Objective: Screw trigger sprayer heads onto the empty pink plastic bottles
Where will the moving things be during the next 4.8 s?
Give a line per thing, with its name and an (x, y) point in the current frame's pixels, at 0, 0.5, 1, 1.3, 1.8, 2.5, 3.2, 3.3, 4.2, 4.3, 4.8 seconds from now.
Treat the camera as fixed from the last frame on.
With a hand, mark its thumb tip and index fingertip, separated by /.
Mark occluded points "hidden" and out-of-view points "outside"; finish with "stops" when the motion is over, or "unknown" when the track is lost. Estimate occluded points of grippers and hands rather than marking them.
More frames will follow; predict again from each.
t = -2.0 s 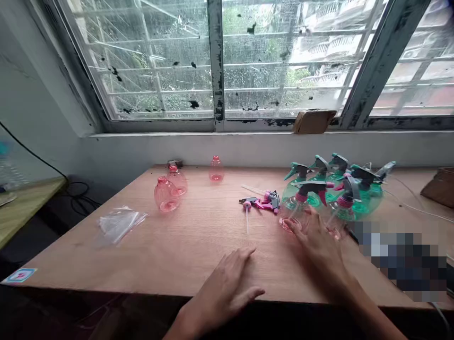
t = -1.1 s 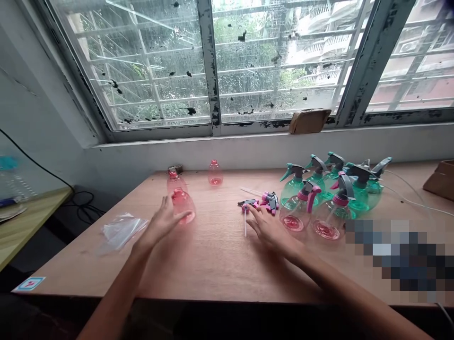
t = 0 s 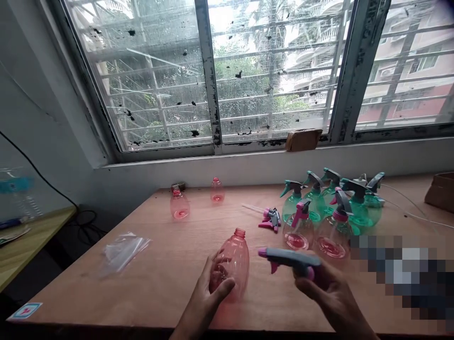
pink translucent plastic bottle: (233, 264) (242, 269) (242, 272) (248, 275) (247, 273) (250, 274) (257, 273) (261, 273) (264, 283) stops
pink and grey trigger sprayer head: (292, 261) (325, 248) (340, 249) (344, 254) (349, 257) (352, 259) (306, 268) (309, 266) (314, 269) stops
left hand: (231, 277)/(225, 253) (242, 283)/(231, 255) (243, 287)/(227, 249) (246, 296)/(232, 252) (245, 291)/(230, 251) (245, 295)/(232, 253) (257, 295)/(241, 251) (258, 297)/(243, 251) (261, 319)/(246, 255) stops
right hand: (292, 277)/(291, 270) (329, 261)/(317, 259) (331, 258)/(324, 259) (329, 258)/(328, 258) (341, 255)/(334, 265) (347, 256)/(333, 263) (291, 277)/(296, 293) (296, 275)/(296, 290) (296, 275)/(298, 291) (295, 276)/(300, 294) (297, 273)/(303, 295)

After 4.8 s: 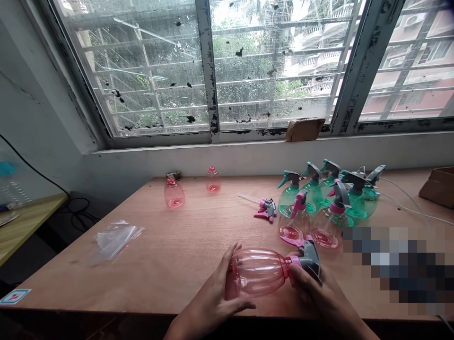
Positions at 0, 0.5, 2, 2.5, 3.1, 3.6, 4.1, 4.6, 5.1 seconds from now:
pink translucent plastic bottle: (260, 271) (261, 274) (261, 274) (260, 273) (260, 274) (260, 277) stops
left hand: (253, 307)/(238, 242) (243, 284)/(239, 247) (252, 305)/(240, 247) (239, 276)/(240, 247) (247, 296)/(241, 247) (253, 319)/(239, 246) (252, 315)/(239, 247) (249, 298)/(241, 249) (256, 325)/(240, 250)
right hand: (290, 263)/(295, 283) (292, 261)/(289, 262) (291, 262)/(290, 267) (293, 261)/(290, 260) stops

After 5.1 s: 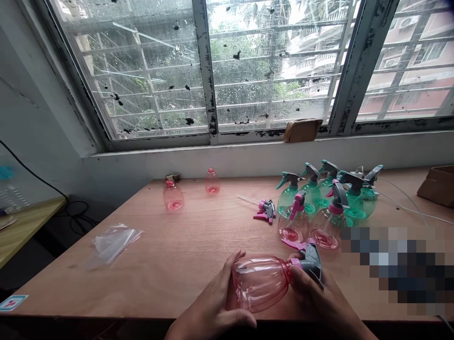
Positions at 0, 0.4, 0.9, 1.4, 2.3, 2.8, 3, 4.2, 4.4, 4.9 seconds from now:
left hand: (256, 328)/(240, 252) (253, 321)/(240, 251) (248, 302)/(239, 252) (256, 333)/(241, 251) (247, 302)/(240, 252) unknown
right hand: (293, 264)/(290, 263) (292, 263)/(290, 264) (292, 263)/(291, 263) (293, 264)/(290, 264) (293, 263)/(291, 265) (293, 263)/(291, 265) (293, 264)/(291, 265) (293, 265)/(293, 275) (292, 265)/(296, 284) (292, 265)/(295, 280)

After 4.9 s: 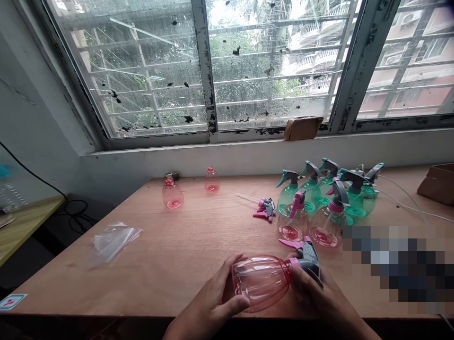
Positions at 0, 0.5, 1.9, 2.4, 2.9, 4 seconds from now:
right hand: (292, 263)/(295, 278) (291, 264)/(290, 264) (292, 264)/(300, 292) (292, 264)/(298, 285) (292, 264)/(300, 291) (291, 264)/(296, 281)

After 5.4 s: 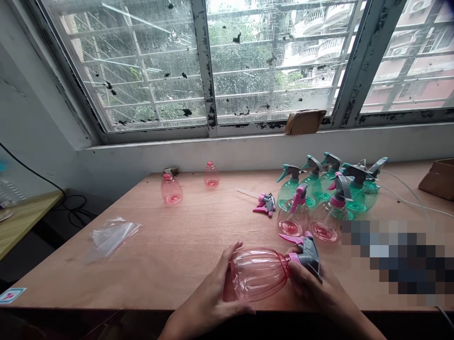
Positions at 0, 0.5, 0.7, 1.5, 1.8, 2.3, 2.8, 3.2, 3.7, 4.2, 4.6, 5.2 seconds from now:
left hand: (254, 314)/(239, 243) (248, 296)/(239, 245) (253, 316)/(240, 243) (249, 304)/(240, 246) (249, 306)/(240, 245) (252, 313)/(239, 243) (250, 301)/(238, 242) (251, 312)/(238, 243) (251, 308)/(239, 242) stops
right hand: (290, 258)/(288, 264) (290, 258)/(288, 265) (291, 259)/(296, 278) (290, 260)/(288, 261) (290, 259)/(289, 259) (290, 259)/(293, 269) (289, 261)/(294, 275) (290, 260)/(298, 282) (290, 261)/(298, 283) (291, 260)/(285, 257) (290, 260)/(290, 267) (290, 260)/(295, 277)

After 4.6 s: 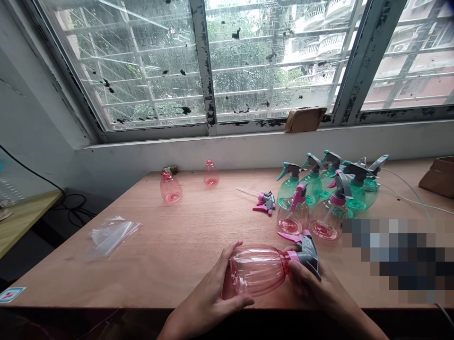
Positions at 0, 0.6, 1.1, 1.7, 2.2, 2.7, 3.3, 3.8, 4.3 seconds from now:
right hand: (290, 259)/(289, 265) (290, 258)/(295, 275) (289, 258)/(295, 278) (289, 259)/(296, 280) (290, 258)/(296, 278) (290, 259)/(297, 279) (290, 258)/(297, 280) (290, 257)/(291, 265) (291, 256)/(288, 259)

